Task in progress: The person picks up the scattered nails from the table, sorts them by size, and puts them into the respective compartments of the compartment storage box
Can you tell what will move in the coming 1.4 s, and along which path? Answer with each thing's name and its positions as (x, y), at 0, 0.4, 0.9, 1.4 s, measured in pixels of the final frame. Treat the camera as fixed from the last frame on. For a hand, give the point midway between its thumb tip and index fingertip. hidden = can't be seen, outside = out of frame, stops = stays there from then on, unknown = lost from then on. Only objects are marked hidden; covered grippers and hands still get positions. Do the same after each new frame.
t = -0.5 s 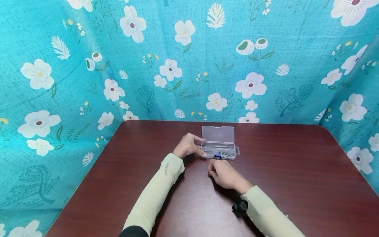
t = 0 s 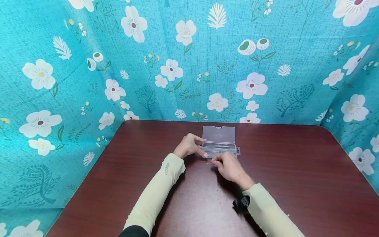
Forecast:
small metal nail: (212, 162) (213, 151) (212, 149) (209, 147)
right hand: (215, 163) (217, 153) (216, 151) (213, 151)

